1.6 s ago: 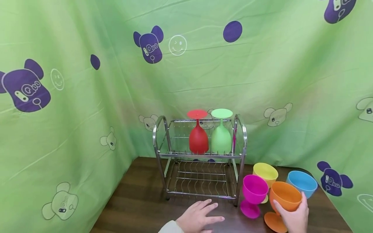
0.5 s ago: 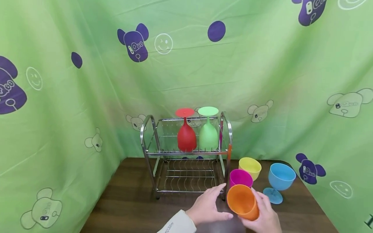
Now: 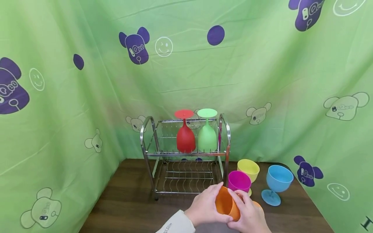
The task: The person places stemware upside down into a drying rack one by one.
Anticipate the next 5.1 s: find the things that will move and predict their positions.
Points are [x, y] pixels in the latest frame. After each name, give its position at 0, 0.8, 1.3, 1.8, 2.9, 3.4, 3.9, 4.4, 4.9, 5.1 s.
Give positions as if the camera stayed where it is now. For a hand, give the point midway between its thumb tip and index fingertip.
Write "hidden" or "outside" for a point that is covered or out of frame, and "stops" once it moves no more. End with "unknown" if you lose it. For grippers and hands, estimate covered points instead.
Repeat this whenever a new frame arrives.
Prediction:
orange plastic goblet: [232, 206] [228, 201] [228, 189] [228, 190] [195, 161] [178, 142] [169, 131] [167, 131] [160, 134] [163, 133]
left hand: [238, 199] [226, 199] [222, 194] [224, 203] [156, 166] [158, 158] [160, 160] stops
right hand: [237, 203] [242, 197] [249, 190] [242, 186] [206, 162] [187, 142] [177, 130] [174, 131] [170, 136] [172, 135]

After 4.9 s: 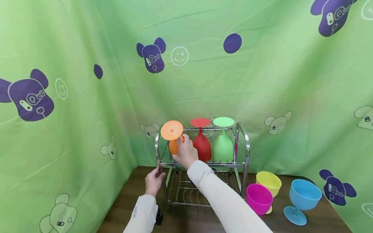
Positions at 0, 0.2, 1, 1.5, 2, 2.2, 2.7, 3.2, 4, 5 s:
orange plastic goblet: [174, 142] [177, 141] [181, 144] stops
magenta plastic goblet: [259, 200] [259, 200] [259, 200] [259, 200] [259, 200] [259, 200] [259, 200] [259, 200] [263, 201] [274, 218]
left hand: [173, 169] [173, 170] [173, 171] [172, 172] [169, 176] [173, 175] [197, 184] [216, 202] [232, 216] [244, 210]
right hand: [184, 145] [186, 143] [190, 142] [196, 144] [242, 164] [258, 169] [290, 182] [291, 208] [273, 198] [276, 213]

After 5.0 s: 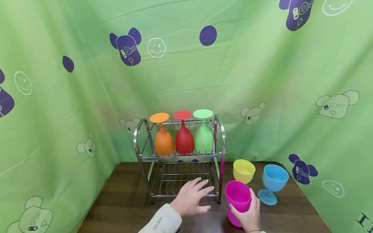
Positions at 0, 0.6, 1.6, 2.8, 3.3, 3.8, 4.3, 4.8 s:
magenta plastic goblet: [238, 200] [228, 203] [220, 193] [208, 192] [207, 187] [204, 182] [201, 177] [203, 178]
left hand: [222, 197] [235, 197] [221, 197] [197, 193] [149, 165] [155, 168] stops
right hand: [250, 197] [237, 203] [238, 196] [229, 188] [218, 188] [214, 184] [211, 179] [212, 181]

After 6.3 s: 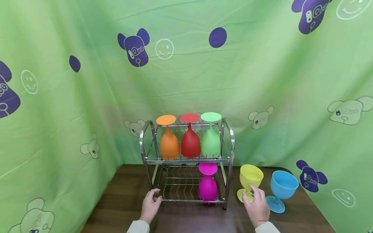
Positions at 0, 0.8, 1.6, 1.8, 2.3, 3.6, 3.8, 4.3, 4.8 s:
blue plastic goblet: [282, 190] [282, 190] [282, 187] [282, 187] [283, 186] [279, 196] [272, 199] [248, 206] [232, 207]
left hand: [171, 194] [198, 192] [220, 211] [218, 212] [219, 215] [220, 213] [221, 211] [231, 201] [236, 204]
right hand: [256, 190] [297, 196] [300, 185] [298, 183] [296, 183] [293, 192] [285, 195] [257, 207] [235, 209]

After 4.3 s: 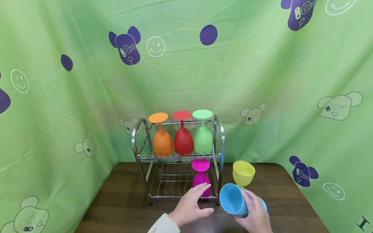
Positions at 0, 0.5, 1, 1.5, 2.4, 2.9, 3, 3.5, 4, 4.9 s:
blue plastic goblet: [238, 201] [223, 202] [220, 203] [211, 190] [207, 193] [199, 194] [198, 194] [191, 190] [185, 183] [181, 180]
left hand: [222, 197] [226, 199] [222, 202] [207, 197] [195, 201] [153, 171] stops
right hand: [247, 202] [224, 204] [221, 206] [235, 191] [223, 189] [211, 194] [209, 194] [201, 189] [194, 185] [189, 181]

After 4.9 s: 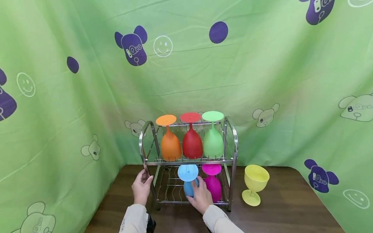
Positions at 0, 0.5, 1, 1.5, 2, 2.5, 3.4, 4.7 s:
left hand: [159, 173] [160, 173] [160, 174] [160, 174] [161, 174] [161, 189] [209, 203] [225, 222]
right hand: [198, 186] [197, 188] [195, 190] [199, 192] [220, 195] [250, 198] [283, 204] [270, 175]

